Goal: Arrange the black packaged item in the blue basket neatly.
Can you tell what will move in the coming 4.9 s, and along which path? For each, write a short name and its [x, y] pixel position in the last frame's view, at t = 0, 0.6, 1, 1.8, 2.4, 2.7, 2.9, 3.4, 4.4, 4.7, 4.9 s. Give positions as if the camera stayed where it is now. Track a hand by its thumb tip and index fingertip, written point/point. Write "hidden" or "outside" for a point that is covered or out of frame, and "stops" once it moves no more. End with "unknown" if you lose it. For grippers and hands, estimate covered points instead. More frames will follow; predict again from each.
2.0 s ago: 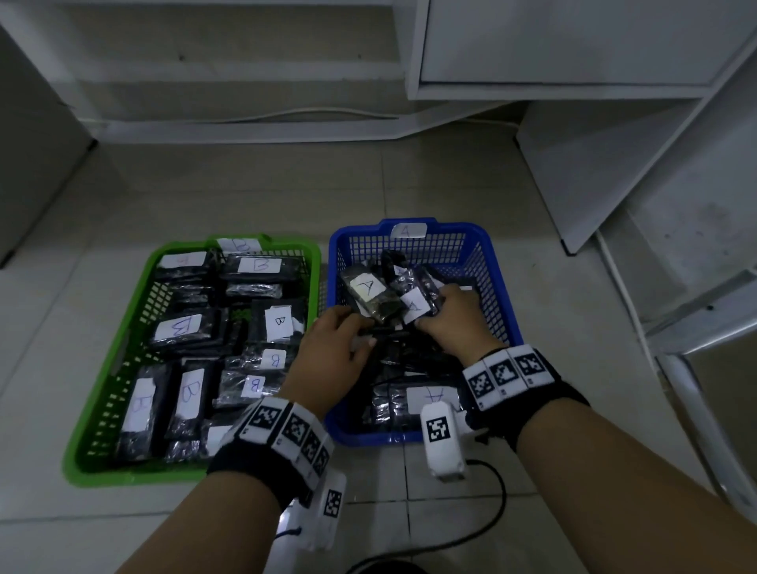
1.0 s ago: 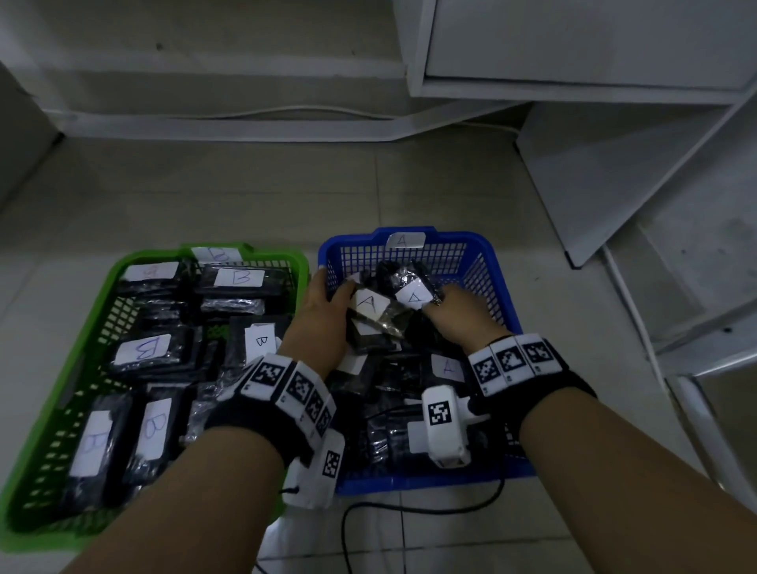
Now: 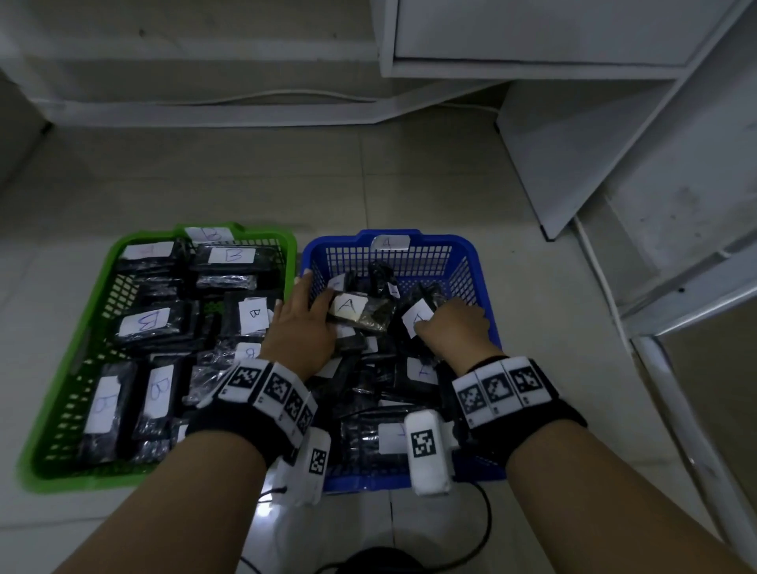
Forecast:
small olive-black packet labelled A: [358, 311] [362, 315] [361, 311] [361, 311] [361, 311] [361, 311] [361, 312] [360, 312] [368, 328] [376, 327] [369, 328]
black packet with square A label: [420, 314] [418, 275] [407, 302] [411, 281] [412, 289] [407, 282] [409, 282] [408, 280] [420, 285] stops
black packet with small A label: hidden hidden hidden hidden hidden hidden hidden hidden [403, 308] [422, 325] [420, 321]
left hand: [328, 320]/[329, 280] [333, 322]/[343, 281] [329, 324]/[343, 282] [330, 324]/[340, 286] [329, 323]/[341, 285] [328, 323]/[341, 285] [329, 324]/[341, 285] [329, 323]/[340, 287] [337, 323]/[350, 298] [362, 332]/[352, 320] [354, 340]/[351, 318]
right hand: [416, 322]/[447, 314] [417, 298]/[430, 253] [418, 319]/[412, 293] [423, 278]/[419, 248] [413, 321]/[408, 263] [413, 307]/[409, 264] [415, 308]/[410, 263] [414, 309]/[408, 256] [421, 319]/[418, 304] [442, 329]/[441, 321] [440, 311]/[440, 292]

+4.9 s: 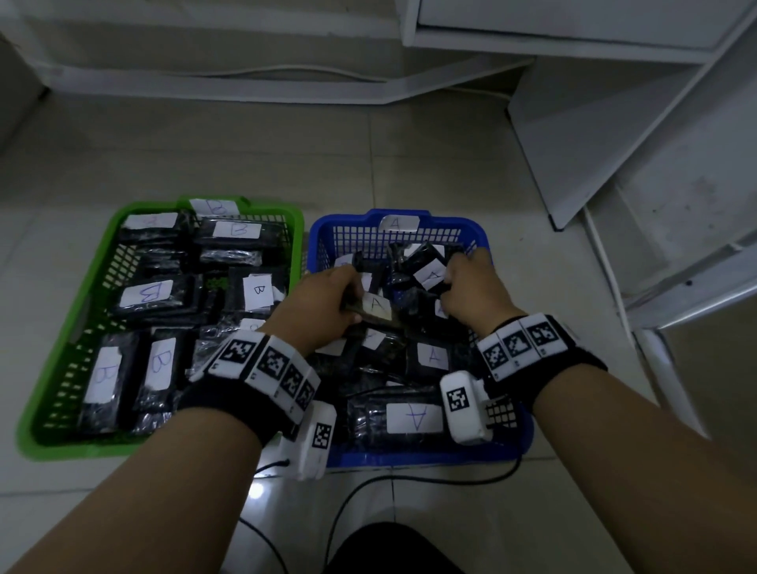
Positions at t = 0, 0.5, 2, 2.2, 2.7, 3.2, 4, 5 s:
small olive-black packet labelled A: [377, 308] [366, 300] [366, 305] [368, 296] [355, 262] [351, 270] [339, 269] [339, 269]
black packet with square A label: [428, 272] [422, 252] stops
long black packet labelled A: hidden hidden hidden hidden [335, 313] [335, 313] [333, 315] [360, 332]
left hand: [362, 319]/[360, 296] [345, 312]/[349, 278] [341, 317]/[349, 282] [345, 315]/[353, 274] [325, 323]/[315, 262] [326, 331]/[315, 262] [327, 344]/[325, 270] [326, 363]/[328, 345]
right hand: [447, 294]/[449, 276] [449, 249]/[437, 237] [438, 313]/[435, 273] [372, 318]/[365, 285] [353, 263]/[356, 271] [354, 268]/[360, 278] [326, 330]/[351, 326] [355, 342]/[366, 307]

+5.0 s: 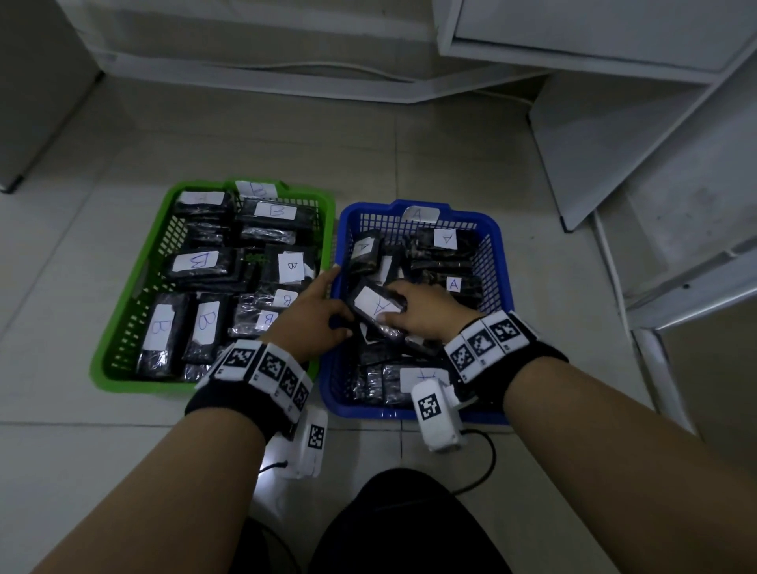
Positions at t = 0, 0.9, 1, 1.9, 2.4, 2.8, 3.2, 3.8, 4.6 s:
long black packet labelled A: [381, 309] [437, 282] [433, 268] [451, 266] stops
black packets with white labels, stacked: hidden [440, 334] [440, 334] [440, 334] [440, 334] [459, 323] [438, 327] [438, 323] [445, 305]
left hand: [350, 332]/[353, 317] [384, 348]/[371, 294] [383, 348]/[371, 295] [383, 347]/[373, 297] [381, 346]/[383, 309] [381, 347]/[382, 316] [381, 347]/[381, 317] [381, 346]/[379, 309] [388, 331]/[372, 322]
right hand: [377, 316]/[387, 288] [448, 292]/[440, 262] [443, 279]/[433, 252] [468, 289]/[469, 256] [466, 345]/[462, 322] [469, 307]/[459, 292] [471, 365]/[461, 339] [441, 348]/[442, 307] [438, 302]/[439, 297]

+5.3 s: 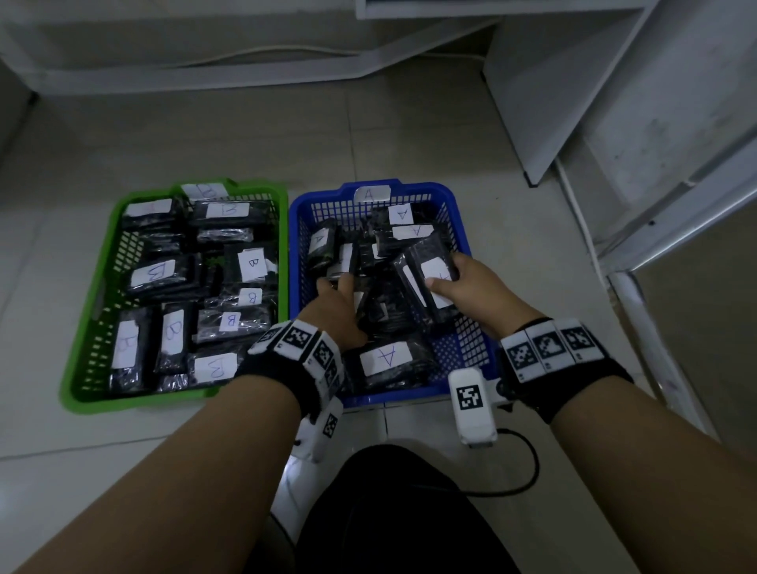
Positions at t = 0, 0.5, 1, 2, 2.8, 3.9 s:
black packets with white labels, stacked: [428, 279] [436, 280] [438, 276] [388, 295] [416, 322] [422, 320]
wide black packet labelled A: [389, 360] [389, 360] [389, 360] [389, 360] [344, 351] [327, 352]
black packet with white label: [363, 304] [369, 307] [375, 281] [333, 315] stops
left hand: [365, 343]/[345, 285] [363, 338]/[350, 293] [369, 323]/[359, 266] [315, 304]/[313, 285] [348, 372]/[345, 326] [333, 295]/[333, 275]
right hand: [426, 278]/[430, 264] [433, 279]/[437, 263] [437, 274]/[439, 258] [378, 293]/[380, 296] [418, 321]/[409, 328] [432, 269]/[428, 271]

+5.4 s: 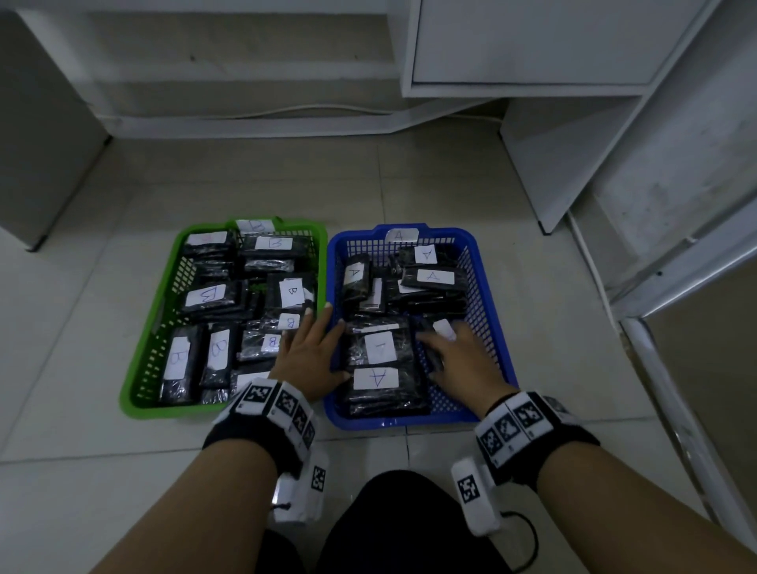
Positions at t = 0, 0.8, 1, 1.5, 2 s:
blue plastic basket: [414, 323] [414, 323] [414, 323] [407, 301] [399, 299]
left hand: [351, 375]/[344, 318] [351, 441]/[358, 337] [355, 427]/[346, 324] [328, 405]/[317, 314] [313, 403]/[316, 331]
right hand: [442, 369]/[427, 343] [493, 349]/[499, 325] [490, 341]/[497, 320] [401, 404]/[406, 378] [409, 391]/[402, 374]

